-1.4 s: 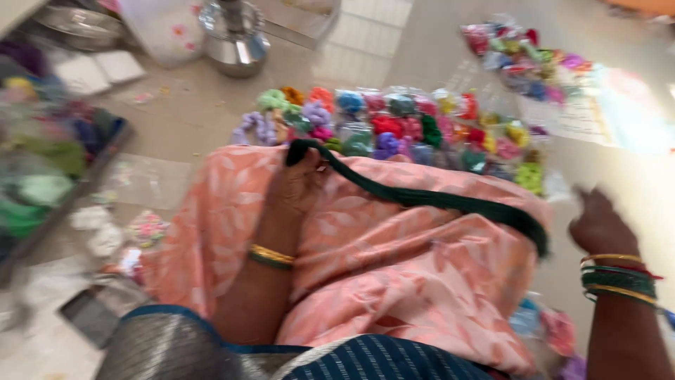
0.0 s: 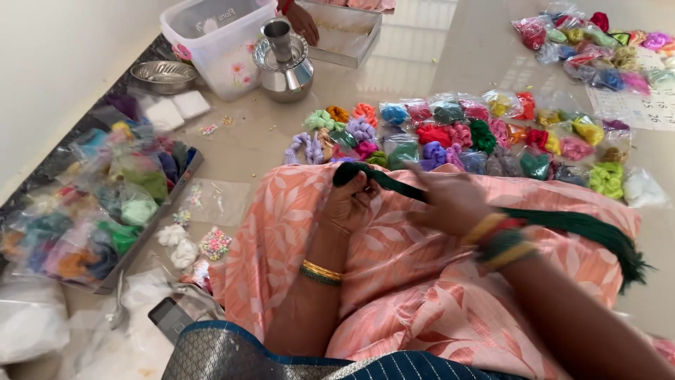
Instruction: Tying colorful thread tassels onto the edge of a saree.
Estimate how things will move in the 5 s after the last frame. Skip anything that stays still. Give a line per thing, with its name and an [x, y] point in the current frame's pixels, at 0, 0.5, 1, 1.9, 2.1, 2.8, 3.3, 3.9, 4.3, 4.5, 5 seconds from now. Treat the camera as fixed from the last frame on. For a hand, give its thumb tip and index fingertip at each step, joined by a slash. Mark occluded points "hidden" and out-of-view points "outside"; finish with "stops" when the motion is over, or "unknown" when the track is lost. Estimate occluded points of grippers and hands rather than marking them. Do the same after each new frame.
dark green thread bundle: [504, 213] [482, 192] [498, 204] [481, 199] [458, 193] [479, 196] [446, 206] [475, 182] [465, 204] [495, 206] [457, 173]
left hand: [360, 173]/[366, 169] [361, 174]/[358, 167] [365, 171]/[361, 160] [367, 170]/[360, 159] [369, 171]/[362, 160] [355, 169]/[346, 164] [357, 170]/[352, 164] [353, 169]/[345, 163] [350, 170]/[343, 164] [354, 168]/[348, 161] [343, 164]/[342, 163]
right hand: [417, 214]/[415, 161] [608, 221]/[627, 193] [414, 199]/[413, 141] [601, 220]/[605, 182] [454, 184]/[456, 151] [656, 234]/[651, 225] [454, 177]/[456, 151] [598, 208]/[596, 195] [604, 208]/[605, 171] [416, 181]/[408, 145] [561, 190]/[551, 176]

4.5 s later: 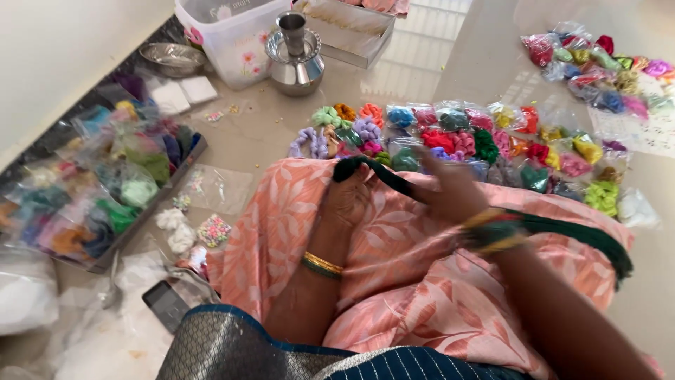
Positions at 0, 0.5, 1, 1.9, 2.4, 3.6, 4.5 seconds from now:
dark green thread bundle: [504, 216] [467, 181] [464, 208] [473, 214] [494, 217] [487, 216] [478, 224]
left hand: [364, 168]/[359, 160] [352, 162]/[351, 161] [355, 166]/[350, 163] [361, 171]/[354, 164] [375, 176]/[370, 164] [362, 169]/[360, 162] [366, 179]/[366, 169]
right hand: [426, 185]/[420, 148] [569, 205]/[560, 191] [573, 200]/[563, 182] [630, 264]/[635, 237] [392, 194]/[388, 155] [393, 197]/[387, 171] [594, 243]/[596, 214]

